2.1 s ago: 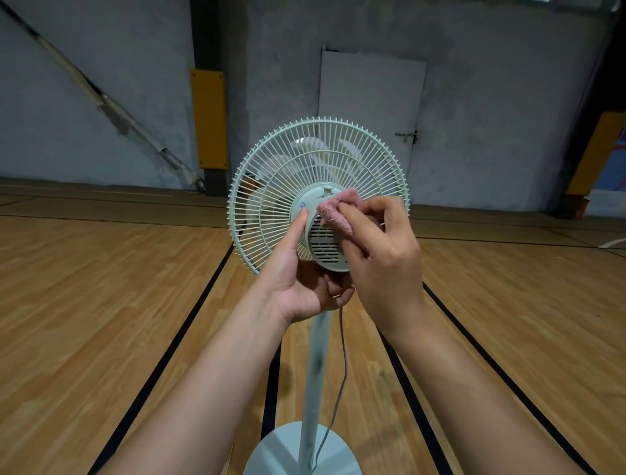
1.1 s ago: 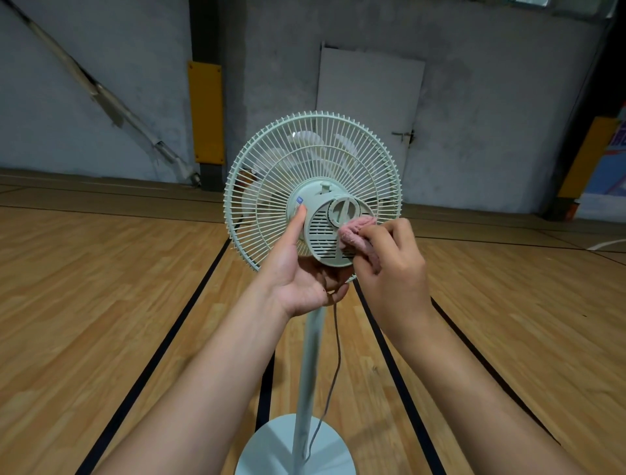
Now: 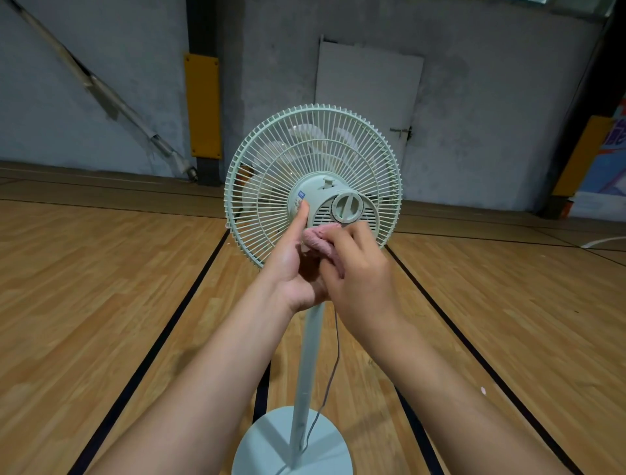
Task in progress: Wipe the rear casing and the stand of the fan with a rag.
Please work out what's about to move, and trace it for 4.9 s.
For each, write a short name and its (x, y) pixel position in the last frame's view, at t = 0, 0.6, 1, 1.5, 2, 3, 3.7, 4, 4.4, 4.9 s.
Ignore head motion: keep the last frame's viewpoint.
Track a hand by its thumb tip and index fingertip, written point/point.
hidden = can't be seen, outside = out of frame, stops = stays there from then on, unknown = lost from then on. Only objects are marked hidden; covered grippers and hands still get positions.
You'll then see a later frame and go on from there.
pink rag: (321, 240) (350, 248) (327, 250) (320, 235) (310, 226) (342, 266) (340, 186) (337, 184) (389, 212) (385, 309)
left hand: (313, 200)/(346, 226) (314, 201)/(353, 233) (317, 202)/(355, 235) (317, 201)/(347, 224) (314, 203)/(340, 226) (315, 203)/(352, 236) (320, 205)/(352, 239) (313, 203)/(348, 238) (315, 205)/(348, 240) (302, 229)/(322, 254)
right hand: (331, 256)/(322, 232) (352, 259)/(348, 240) (334, 265)/(327, 244) (329, 248)/(321, 227) (320, 240)/(313, 222) (351, 273)/(345, 257) (349, 191)/(348, 179) (349, 194)/(344, 180) (393, 226)/(395, 227) (389, 287)/(379, 281)

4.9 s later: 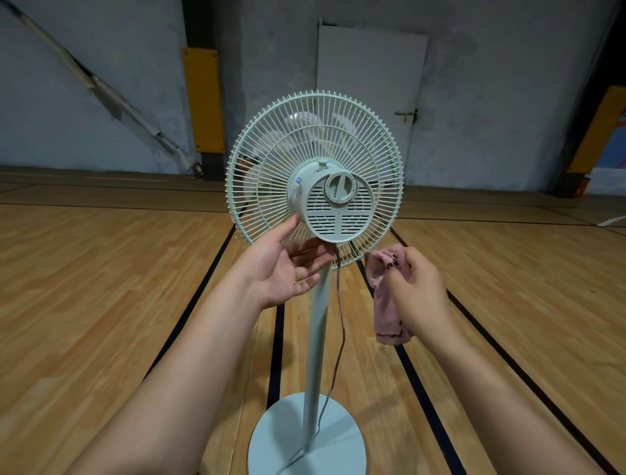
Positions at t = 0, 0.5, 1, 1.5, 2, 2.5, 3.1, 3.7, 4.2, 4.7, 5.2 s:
pink rag: (388, 294) (364, 389) (322, 371) (337, 368) (347, 369) (350, 368) (371, 386) (467, 380) (459, 331) (458, 391) (364, 386)
mint green pedestal fan: (321, 194) (325, 198) (324, 199) (314, 198) (319, 202) (329, 204) (320, 203) stops
grey power cord with plug: (343, 340) (343, 340) (343, 340) (343, 340) (343, 340) (343, 340) (363, 336) (446, 316) (492, 299) (420, 362) (335, 369)
left hand: (301, 216)/(323, 241) (309, 285)/(309, 287) (325, 292)/(325, 282) (332, 288)/(325, 285) (328, 296)/(326, 293) (338, 297)/(331, 295) (328, 300)/(307, 285) (320, 322)/(312, 310) (320, 323)/(311, 312) (320, 336)/(309, 319) (347, 371)/(342, 382)
right hand: (391, 271)/(381, 265) (329, 343)/(338, 364) (310, 338)/(315, 343) (321, 338)/(318, 342) (321, 338)/(323, 337) (326, 332)/(326, 337) (349, 364)/(350, 345) (460, 363)/(460, 369) (477, 301)/(468, 299) (429, 367)/(431, 373) (358, 359)/(355, 350)

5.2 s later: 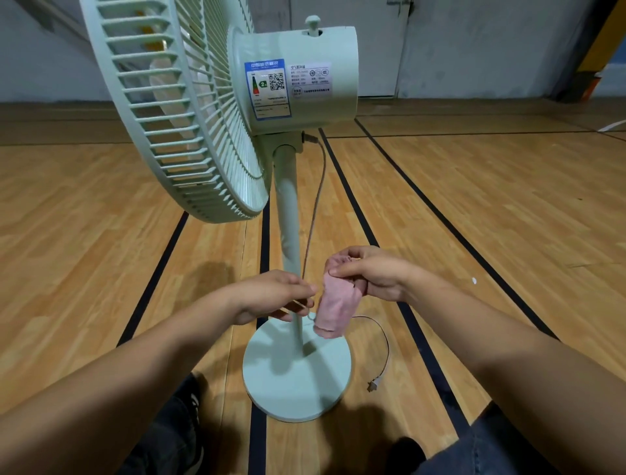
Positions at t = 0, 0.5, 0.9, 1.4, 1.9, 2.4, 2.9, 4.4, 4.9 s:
pink rag: (337, 300) (320, 286) (321, 259) (299, 167) (278, 178) (283, 182) (284, 196) (287, 234) (290, 305)
mint green pedestal fan: (272, 102) (272, 102) (272, 102) (275, 101) (277, 101) (288, 98) stops
left hand: (318, 286)/(314, 297) (305, 284)/(305, 285) (231, 224)/(251, 240) unknown
right hand: (330, 275)/(329, 266) (333, 272)/(323, 267) (327, 244)/(316, 245) (297, 160)/(294, 172) (281, 166)/(287, 166) (287, 163)/(283, 179) (280, 193)/(283, 192) (281, 234)/(291, 220) (287, 310)/(288, 303)

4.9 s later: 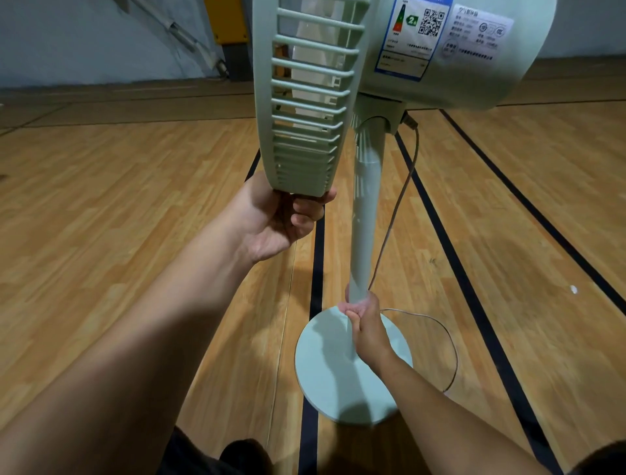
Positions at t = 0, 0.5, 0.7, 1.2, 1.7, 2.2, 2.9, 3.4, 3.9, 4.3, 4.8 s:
pink rag: (353, 307) (356, 279) (360, 218) (362, 196) (354, 304) (355, 316) (361, 174) (357, 200) (373, 277) (368, 300) (364, 286)
left hand: (304, 168)/(322, 178) (309, 168)/(322, 179) (307, 169)/(322, 180) (308, 176)/(326, 183) (309, 165)/(323, 176) (311, 172)/(324, 179) (308, 182)/(326, 185) (303, 182)/(322, 187) (294, 225)/(314, 238) (351, 292)/(351, 279) (363, 269)/(356, 268)
right hand: (349, 311)/(351, 304) (352, 275)/(357, 268) (358, 218)/(359, 216) (360, 197)/(359, 190) (348, 309)/(351, 306) (353, 320)/(353, 315) (364, 168)/(355, 172) (355, 198)/(350, 190) (376, 279)/(369, 280) (364, 288)/(377, 284) (379, 269)/(359, 274)

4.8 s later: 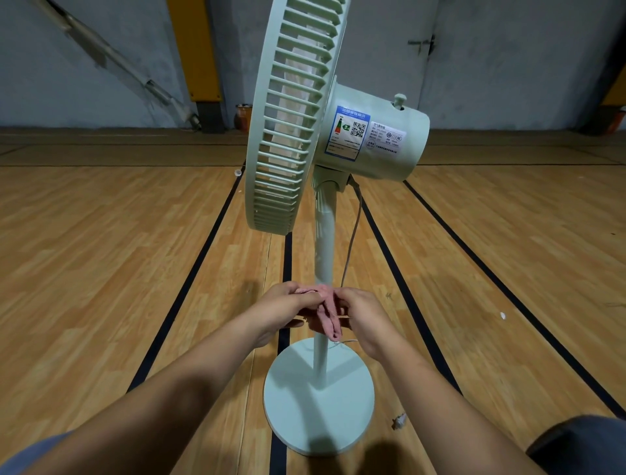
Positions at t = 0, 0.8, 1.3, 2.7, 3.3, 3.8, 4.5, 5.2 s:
pink rag: (325, 307) (309, 250) (309, 230) (332, 208) (329, 280) (334, 218) (333, 257) (324, 253)
mint green pedestal fan: (335, 140) (337, 142) (332, 142) (343, 143) (343, 142) (347, 146) (350, 143) (338, 138)
left hand: (323, 292)/(318, 293) (295, 237)/(302, 241) (300, 220)/(307, 221) (329, 203)/(304, 197) (328, 281)/(322, 274) (327, 215)/(332, 207) (336, 258)/(323, 242) (323, 251)/(323, 250)
right hand: (336, 292)/(320, 298) (387, 146)/(429, 132) (401, 124)/(404, 129) (411, 133)/(415, 138) (414, 135)/(416, 137) (395, 154)/(414, 148) (351, 191)/(347, 189) (334, 180)/(336, 177)

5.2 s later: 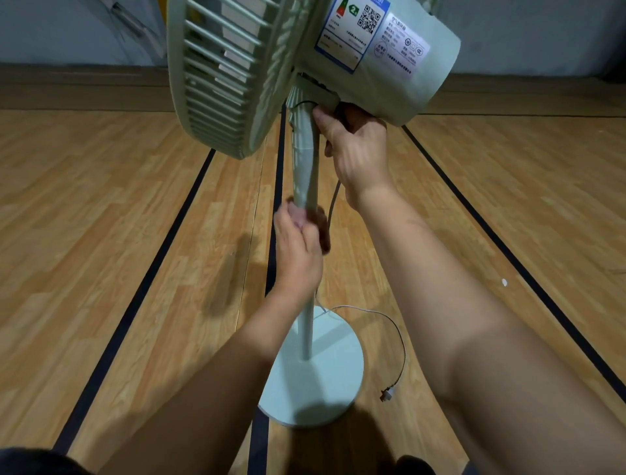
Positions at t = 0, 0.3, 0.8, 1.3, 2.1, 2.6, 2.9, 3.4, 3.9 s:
pink rag: (306, 218) (304, 202) (309, 280) (307, 275) (307, 309) (306, 323) (307, 258) (308, 285) (306, 339)
mint green pedestal fan: (325, 51) (319, 46) (314, 77) (309, 72) (309, 160) (302, 151) (308, 135) (313, 153) (302, 155)
left hand: (304, 216)/(305, 214) (307, 206)/(304, 201) (313, 275)/(309, 276) (307, 275)/(303, 269) (309, 306)/(311, 303) (302, 312)/(308, 326) (303, 249)/(304, 254) (307, 286)/(306, 277) (301, 338)/(307, 341)
right hand: (318, 116)/(322, 113) (313, 98)/(314, 105) (324, 94)/(323, 106) (318, 135)/(347, 125) (301, 198)/(311, 199) (295, 195)/(308, 198) (299, 194)/(313, 196) (304, 194)/(315, 196) (294, 199)/(307, 201)

